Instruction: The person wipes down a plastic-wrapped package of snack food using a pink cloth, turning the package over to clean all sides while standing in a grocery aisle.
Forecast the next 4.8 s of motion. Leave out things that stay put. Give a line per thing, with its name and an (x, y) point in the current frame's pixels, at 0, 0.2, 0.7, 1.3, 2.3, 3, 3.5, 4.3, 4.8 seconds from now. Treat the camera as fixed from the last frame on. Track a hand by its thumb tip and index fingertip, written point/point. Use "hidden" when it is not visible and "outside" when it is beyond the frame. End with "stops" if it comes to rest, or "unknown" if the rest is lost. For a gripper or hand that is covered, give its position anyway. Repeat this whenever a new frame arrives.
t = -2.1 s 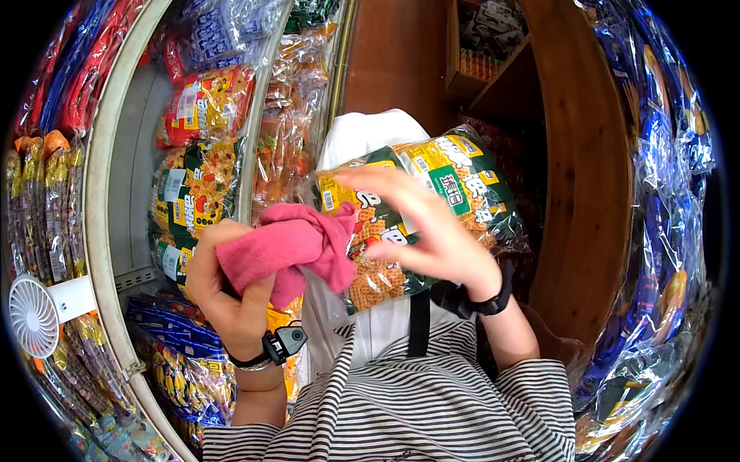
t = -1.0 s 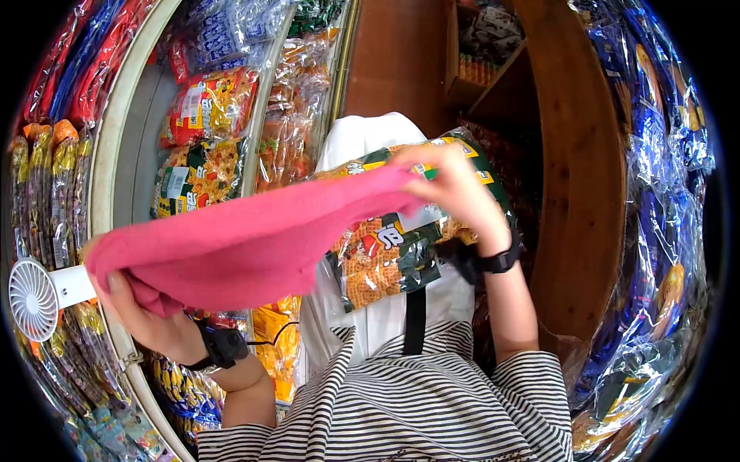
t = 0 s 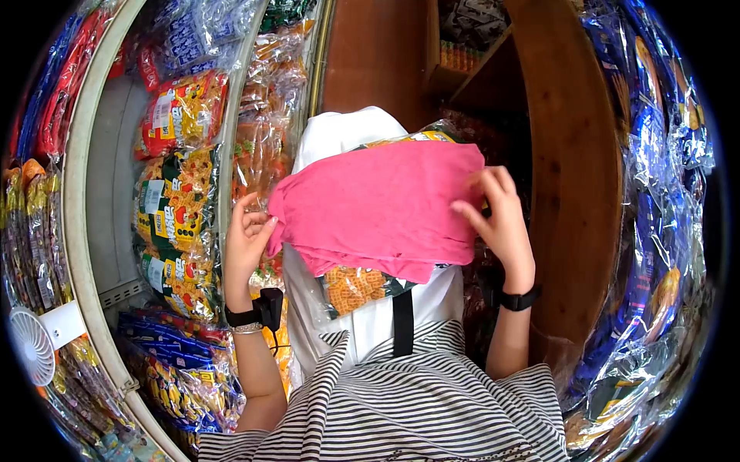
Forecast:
pink cloth: (376, 208) (372, 207) (349, 200) (351, 207) (383, 276) (387, 212) (388, 213) (386, 223) (389, 224)
left hand: (273, 216)/(254, 188) (279, 232)/(262, 193) (239, 223)/(244, 184) (219, 181)/(226, 182) (223, 191)/(204, 176) (276, 150)/(273, 148) (282, 144)/(282, 142) (277, 147)/(277, 141) (287, 224)/(282, 206)
right hand: (460, 191)/(478, 172) (426, 255)/(427, 216) (445, 200)/(443, 189) (525, 134)/(513, 114) (554, 129)/(551, 114) (477, 128)/(477, 121) (497, 223)/(497, 234) (477, 270)/(483, 270) (466, 270)/(471, 257)

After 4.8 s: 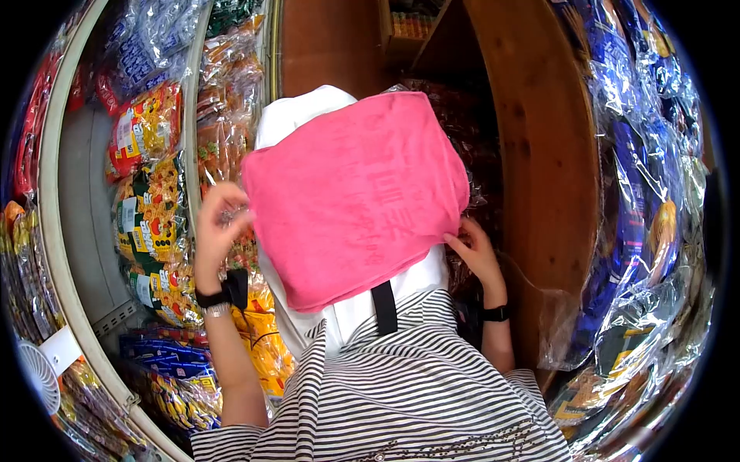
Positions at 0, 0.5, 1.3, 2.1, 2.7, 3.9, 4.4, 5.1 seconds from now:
pink cloth: (354, 196) (354, 205) (358, 233) (342, 200) (342, 192) stops
left hand: (251, 213)/(243, 196) (286, 300)/(296, 286) (283, 337)/(281, 333) (239, 193)/(238, 180) (238, 192)/(240, 190) (265, 236)/(263, 240) (261, 242)/(262, 247) (249, 214)/(250, 221)
right hand: (445, 232)/(449, 219) (465, 232)/(461, 231) (499, 278)/(493, 278) (425, 136)/(422, 117) (420, 118)/(419, 103) (443, 166)/(460, 168) (460, 161)/(468, 168) (440, 123)/(449, 127)

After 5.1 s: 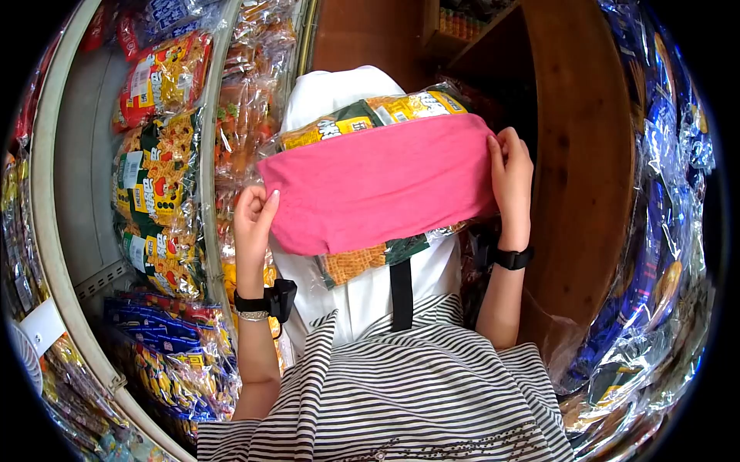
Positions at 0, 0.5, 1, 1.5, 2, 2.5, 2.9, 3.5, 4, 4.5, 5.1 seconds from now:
pink cloth: (377, 185) (379, 185) (379, 182) (377, 183) (330, 191) (400, 177) (400, 172) (399, 177) (389, 171) (381, 181) (374, 214)
left hand: (272, 189)/(271, 197) (262, 169)/(262, 171) (291, 226)/(293, 213) (275, 230)/(278, 208) (204, 233)/(203, 187) (387, 256)/(396, 217) (372, 246)/(379, 227) (336, 151)/(335, 114) (315, 194)/(306, 160) (327, 240)/(346, 208) (315, 259)/(319, 247)
right hand: (491, 135)/(499, 140) (430, 164)/(429, 135) (369, 255)/(361, 238) (386, 229)/(384, 214) (452, 174)/(446, 158) (452, 169)/(451, 156) (457, 140)/(465, 124) (468, 186)/(482, 178) (464, 146)/(468, 118) (432, 247)/(414, 226) (444, 255)/(437, 246)

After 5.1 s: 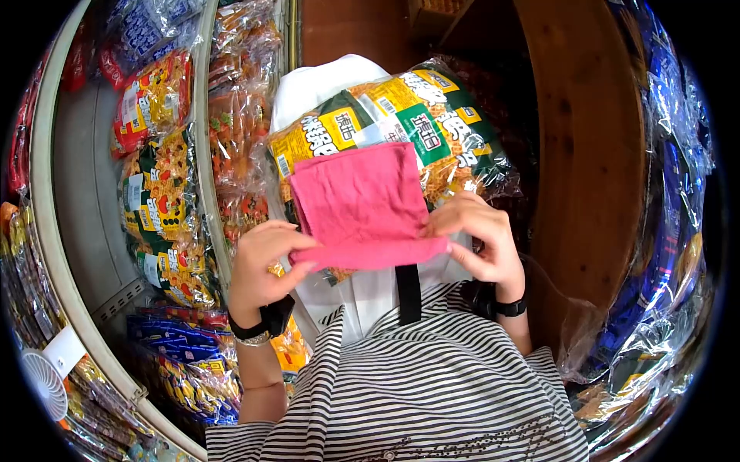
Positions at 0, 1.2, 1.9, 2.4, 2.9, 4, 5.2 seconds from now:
pink cloth: (362, 208) (359, 175) (366, 195) (454, 61) (298, 179) (275, 152) (408, 64)
green and yellow snack package: (393, 139) (393, 139) (393, 139) (393, 139) (366, 164) (366, 162) (370, 169)
left hand: (309, 259)/(312, 247) (370, 216)/(375, 163) (321, 197)/(334, 160) (251, 185)/(245, 173) (267, 184)/(285, 164) (260, 180)/(277, 158) (294, 184)/(261, 136)
right hand: (441, 243)/(432, 235) (408, 217)/(443, 174) (414, 220)/(370, 155) (440, 106)/(438, 76) (298, 204)/(269, 188) (267, 166)/(251, 158) (418, 73)/(398, 56)

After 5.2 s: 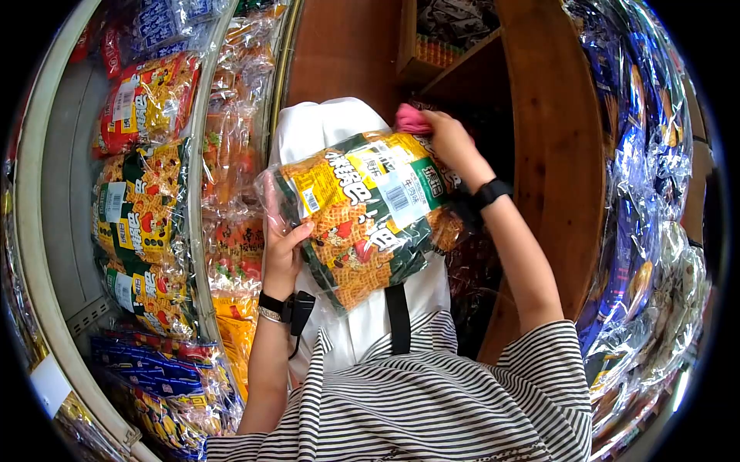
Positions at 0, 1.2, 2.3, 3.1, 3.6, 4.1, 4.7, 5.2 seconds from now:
pink cloth: (414, 120) (366, 193) (396, 199) (436, 140) (450, 191) (464, 181) (358, 209) (355, 215)
green and yellow snack package: (370, 214) (375, 211) (366, 215) (376, 205) (382, 201) (377, 205) (389, 171) (364, 164)
left hand: (311, 223)/(273, 169) (270, 202)/(271, 170) (259, 200)/(263, 169) (284, 201)/(286, 182) (276, 204)/(294, 189) (308, 222)/(309, 197) (291, 208)/(317, 194) (299, 203)/(332, 196)
right hand: (422, 130)/(406, 111) (376, 204)/(356, 170) (386, 223)/(364, 204) (462, 157)/(450, 133) (462, 210)/(452, 178) (457, 204)/(442, 182) (353, 267)/(335, 260) (347, 268)/(335, 259)

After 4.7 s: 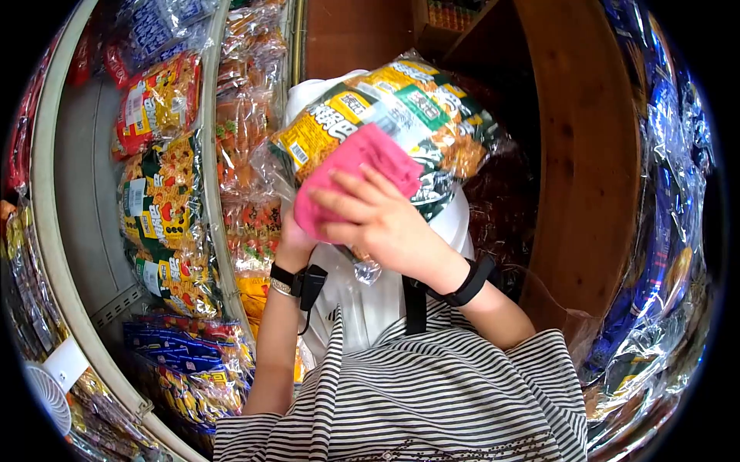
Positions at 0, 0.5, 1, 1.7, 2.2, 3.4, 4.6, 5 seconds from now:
pink cloth: (356, 181) (356, 188) (419, 158) (439, 114) (451, 124) (471, 97) (460, 78) (347, 162)
green and yellow snack package: (387, 139) (363, 133) (361, 149) (363, 147) (364, 147) (355, 166) (365, 178) (360, 176)
left hand: (295, 186)/(323, 170) (305, 180)/(338, 171) (301, 187)/(323, 166) (296, 193)/(320, 176) (301, 195)/(320, 177) (276, 216)/(297, 197) (268, 214)/(249, 197) (269, 212)/(278, 195)
right hand: (354, 244)/(334, 236) (350, 245)/(337, 236) (438, 180)/(410, 169) (454, 128)/(433, 106) (471, 150)/(459, 119) (486, 114)/(477, 87) (483, 109)/(473, 74) (351, 185)/(322, 171)

